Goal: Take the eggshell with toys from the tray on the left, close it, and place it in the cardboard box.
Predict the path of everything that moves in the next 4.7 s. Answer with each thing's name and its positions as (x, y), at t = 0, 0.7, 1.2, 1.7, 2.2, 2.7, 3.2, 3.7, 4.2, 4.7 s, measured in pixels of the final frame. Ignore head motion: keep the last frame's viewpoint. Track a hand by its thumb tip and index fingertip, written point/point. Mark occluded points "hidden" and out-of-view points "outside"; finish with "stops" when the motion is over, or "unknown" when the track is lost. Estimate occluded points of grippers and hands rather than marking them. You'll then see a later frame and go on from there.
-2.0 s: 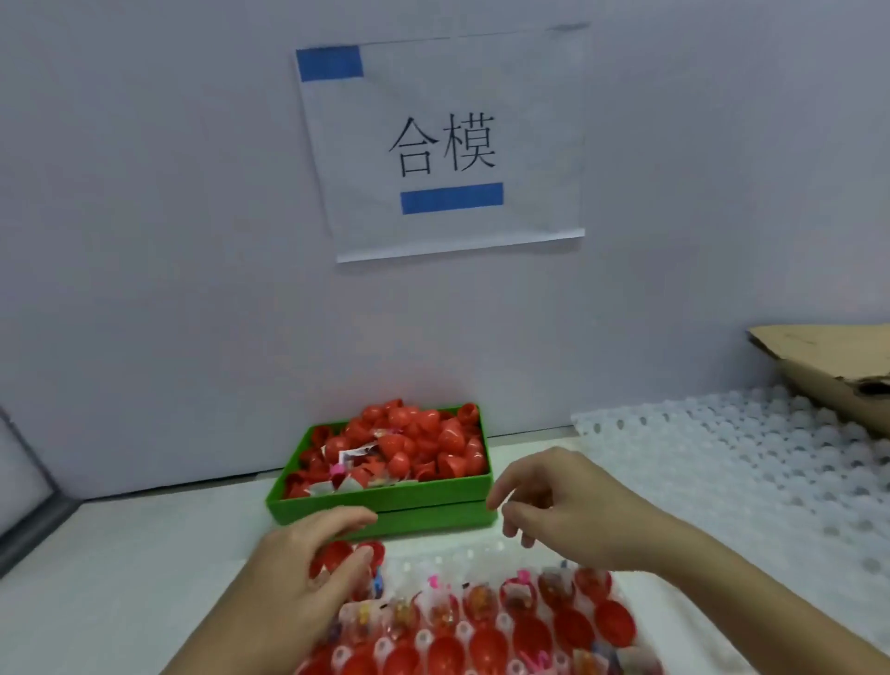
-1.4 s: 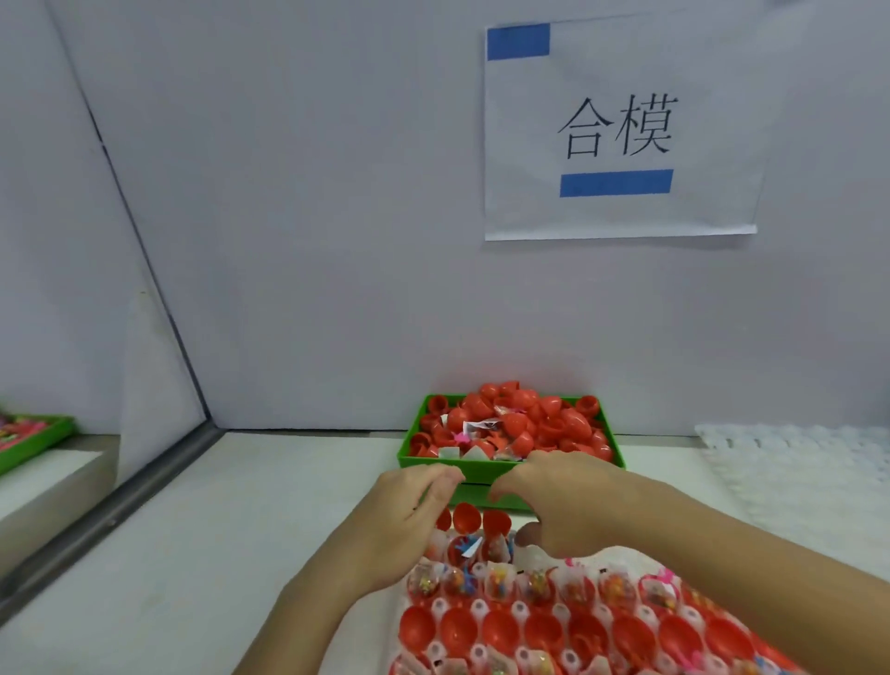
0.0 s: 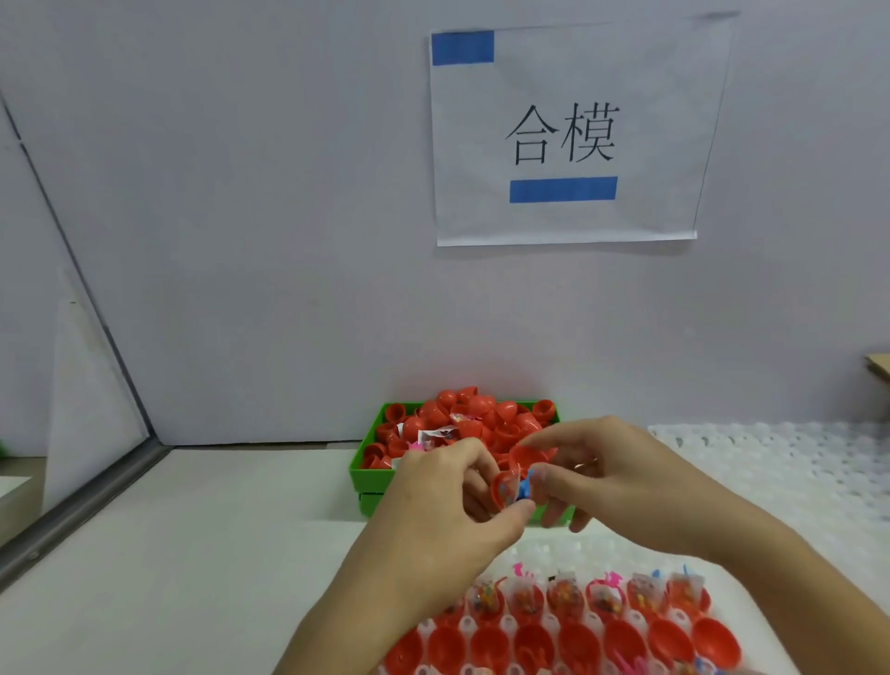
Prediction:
red plastic eggshell with toys: (517, 479) (514, 469) (512, 460) (510, 455) (518, 450) (503, 449) (506, 455) (506, 459) (505, 442) (513, 435)
left hand: (535, 502)/(506, 500) (548, 489)/(521, 466) (538, 481)/(523, 463) (541, 482)/(516, 455) (513, 470)/(518, 453) (519, 467)/(509, 451) (535, 483)/(512, 454) (533, 485)/(518, 451) (505, 458)/(509, 439) (478, 445)/(504, 421)
right hand: (528, 464)/(511, 449) (519, 451)/(501, 432) (522, 447)/(516, 424) (517, 445)/(514, 456) (526, 442)/(516, 451) (508, 451)/(501, 449) (506, 450)/(502, 458) (507, 460)/(505, 457) (528, 437)/(524, 431) (553, 426)/(515, 406)

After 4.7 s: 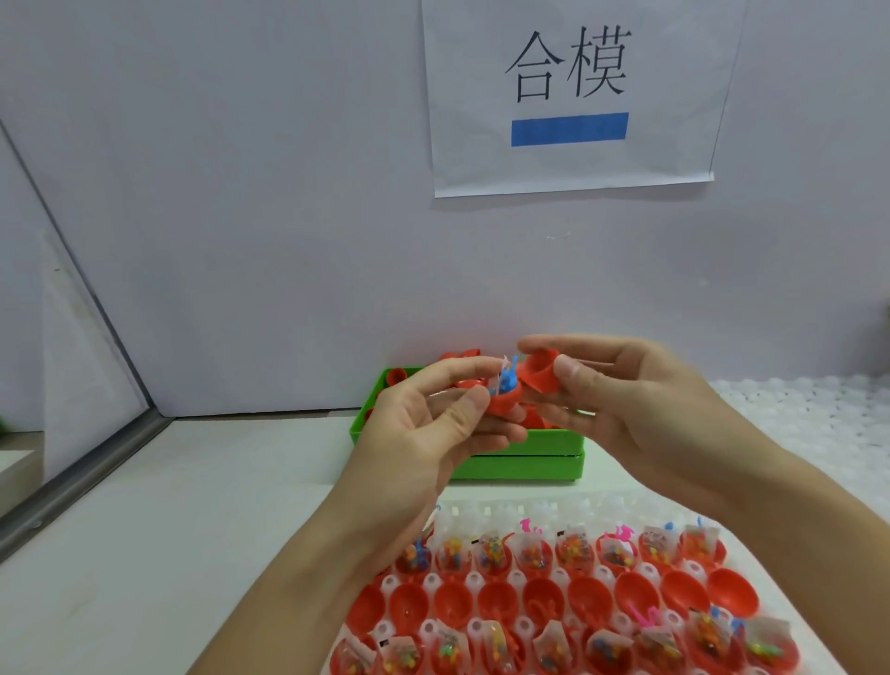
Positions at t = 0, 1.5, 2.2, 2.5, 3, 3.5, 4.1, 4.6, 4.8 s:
left hand: (480, 390)/(508, 367) (501, 393)/(497, 385) (495, 382)/(479, 388) (493, 372)/(495, 376) (501, 387)/(513, 364) (503, 394)/(512, 374) (508, 386)/(495, 343) (513, 398)/(505, 342) (505, 399)/(513, 349)
right hand: (560, 369)/(519, 351) (513, 421)/(501, 378) (512, 422)/(499, 378) (517, 413)/(503, 366) (519, 396)/(506, 361) (521, 397)/(508, 356) (531, 393)/(510, 347) stops

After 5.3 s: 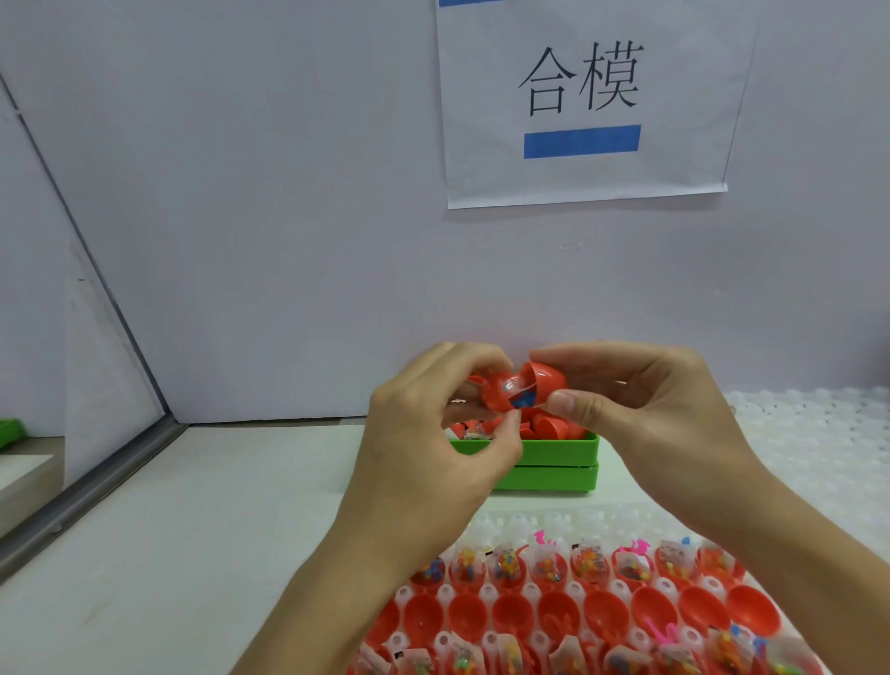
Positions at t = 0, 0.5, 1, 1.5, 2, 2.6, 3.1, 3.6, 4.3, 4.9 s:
red plastic eggshell with toys: (524, 385) (527, 388) (529, 385) (525, 397) (520, 399) (539, 394) (541, 418) (525, 389) (521, 412) (532, 426)
left hand: (516, 412)/(525, 375) (524, 408)/(521, 354) (537, 408)/(531, 351) (529, 418)/(534, 367) (542, 414)/(525, 382) (560, 421)/(551, 365) (550, 446)/(571, 396) (514, 392)/(520, 341) (529, 431)/(526, 397) (534, 444)/(537, 422)
right hand: (541, 404)/(534, 360) (547, 409)/(534, 359) (547, 409)/(534, 361) (536, 413)/(526, 378) (512, 407)/(487, 386) (550, 413)/(503, 358) (578, 438)/(507, 363) (546, 411)/(514, 355) (530, 434)/(536, 417) (541, 457)/(541, 423)

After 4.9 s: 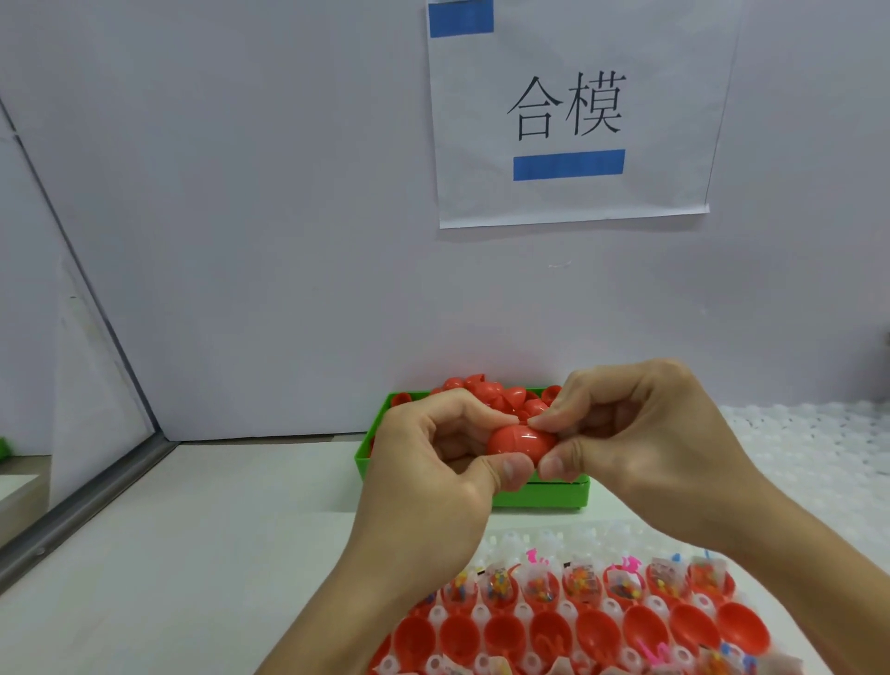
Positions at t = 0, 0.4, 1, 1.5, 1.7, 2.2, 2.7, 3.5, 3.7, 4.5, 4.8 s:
red plastic eggshell with toys: (521, 445) (519, 439) (519, 437) (519, 431) (519, 430) (500, 397) (512, 411) (516, 410) (513, 410) (504, 417) (512, 408)
left hand: (523, 463)/(526, 442) (526, 453)/(526, 432) (525, 461)/(532, 429) (527, 456)/(531, 423) (527, 457)/(530, 426) (508, 400)/(514, 380) (547, 430)/(515, 401) (542, 434)/(524, 379) (533, 441)/(515, 390) (518, 446)/(507, 404) (537, 436)/(516, 388)
right hand: (530, 476)/(529, 443) (527, 466)/(529, 438) (532, 459)/(529, 433) (527, 458)/(530, 426) (530, 456)/(532, 421) (521, 412)/(507, 376) (531, 395)/(490, 395) (537, 386)/(486, 401) (533, 387)/(494, 407) (522, 398)/(488, 420) (531, 392)/(494, 410)

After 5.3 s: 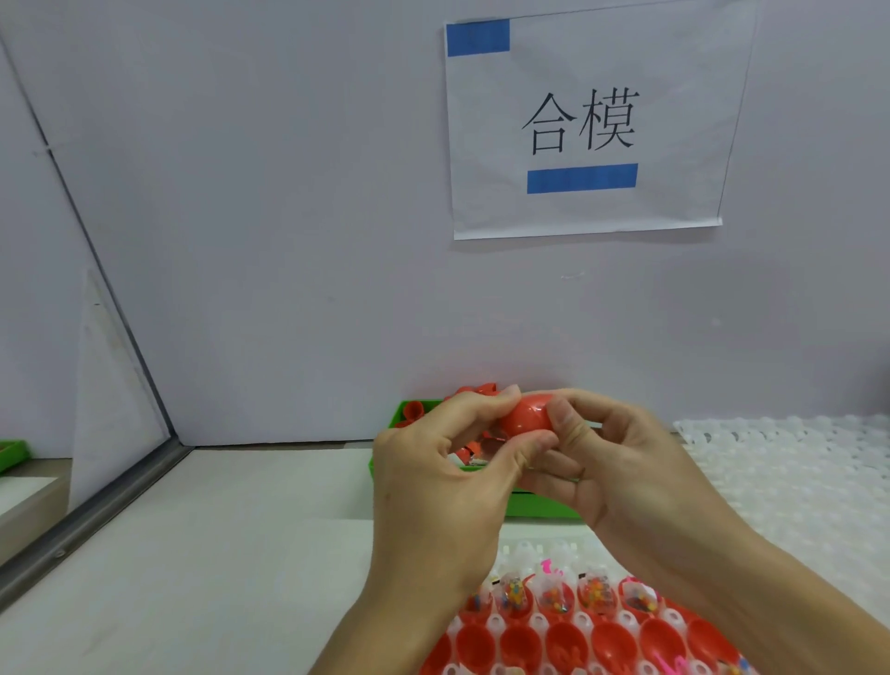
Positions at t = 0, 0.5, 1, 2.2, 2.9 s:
left hand: (560, 438)/(538, 388) (558, 442)/(524, 371) (530, 447)/(525, 416) (567, 449)/(532, 379) (575, 439)/(529, 398)
right hand: (547, 401)/(497, 411) (544, 394)/(492, 436) (545, 400)/(502, 395) (548, 431)/(508, 395) (566, 416)/(529, 401)

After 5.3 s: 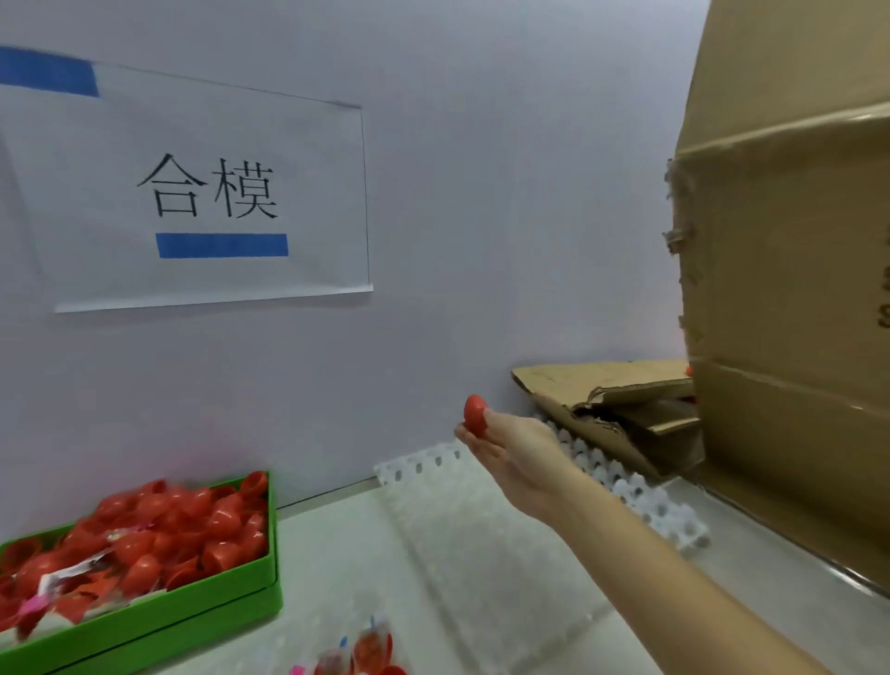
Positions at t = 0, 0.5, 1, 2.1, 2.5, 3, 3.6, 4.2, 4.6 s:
red plastic eggshell with toys: hidden hidden outside (180, 642) (272, 554) (240, 562) (236, 569) (241, 548) (256, 561)

